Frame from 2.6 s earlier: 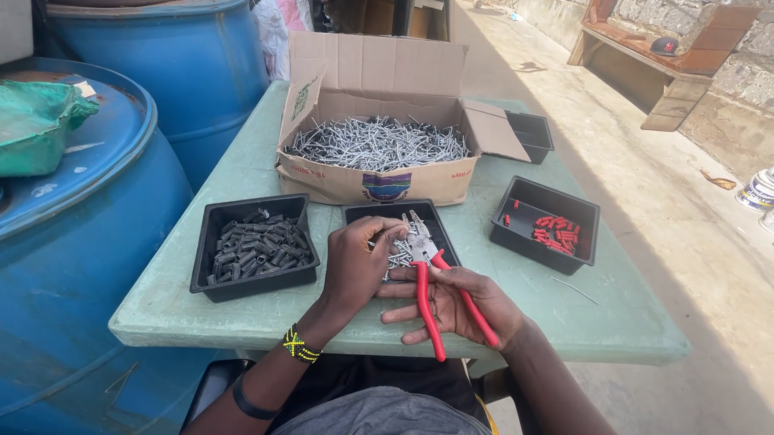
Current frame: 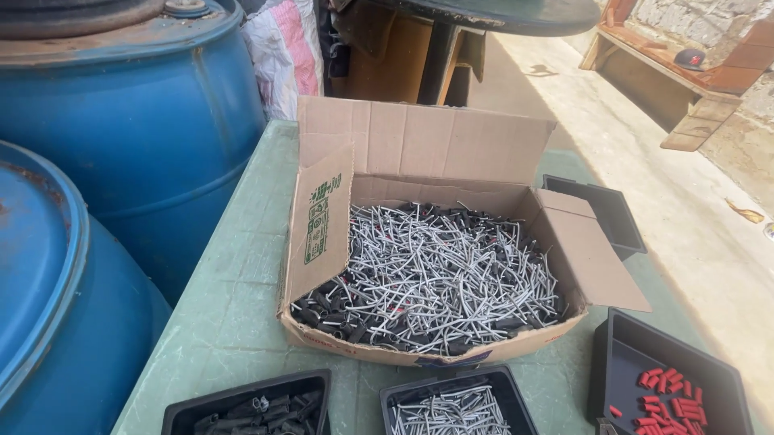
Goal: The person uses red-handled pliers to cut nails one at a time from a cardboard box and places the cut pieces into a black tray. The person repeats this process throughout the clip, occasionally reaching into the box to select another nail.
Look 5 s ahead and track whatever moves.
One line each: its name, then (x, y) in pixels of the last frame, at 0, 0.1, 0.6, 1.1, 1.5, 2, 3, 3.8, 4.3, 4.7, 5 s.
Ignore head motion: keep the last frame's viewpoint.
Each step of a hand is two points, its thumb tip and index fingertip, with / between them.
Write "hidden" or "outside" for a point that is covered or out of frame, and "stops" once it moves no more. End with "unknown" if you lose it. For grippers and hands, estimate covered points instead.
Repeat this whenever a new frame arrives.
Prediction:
red-handled pliers: hidden hidden hidden (608, 423) (604, 381) (583, 371) hidden (553, 420) (545, 399) stops

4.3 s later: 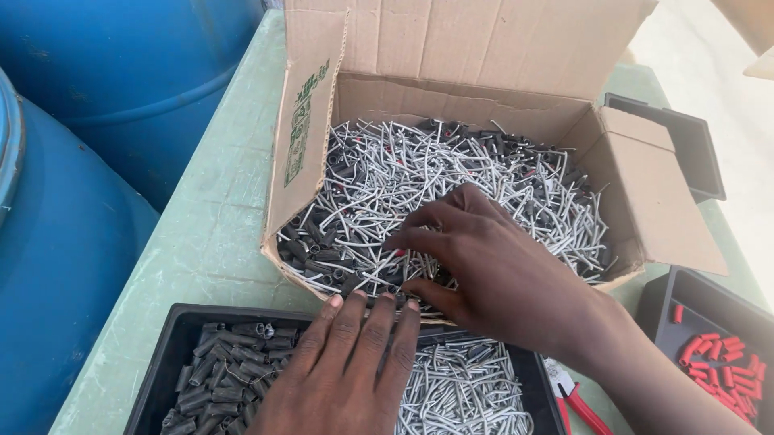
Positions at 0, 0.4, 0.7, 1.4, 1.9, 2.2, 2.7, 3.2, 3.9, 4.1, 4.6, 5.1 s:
small red plastic sleeve: (399, 253) (399, 253) (399, 253) (401, 249) (449, 185) hidden hidden hidden hidden hidden hidden hidden
left hand: (410, 370)/(412, 314) (407, 354)/(409, 311) (413, 354)/(411, 310) (399, 352)/(413, 303) outside/(398, 332) (305, 393)/(364, 295) (299, 274)/(370, 260) (386, 267)/(386, 266) (408, 270)/(382, 252) (403, 244)/(379, 244) (388, 238)/(380, 243) (381, 238)/(385, 238)
right hand: (402, 292)/(387, 247) (437, 257)/(441, 260) (410, 266)/(447, 261) (408, 251)/(420, 250) (453, 194)/(447, 196) (642, 218)/(645, 239) (677, 249)/(697, 268) (426, 243)/(426, 257) (413, 252)/(429, 241) (423, 247)/(429, 239) (447, 248)/(432, 254) (426, 245)/(417, 232)

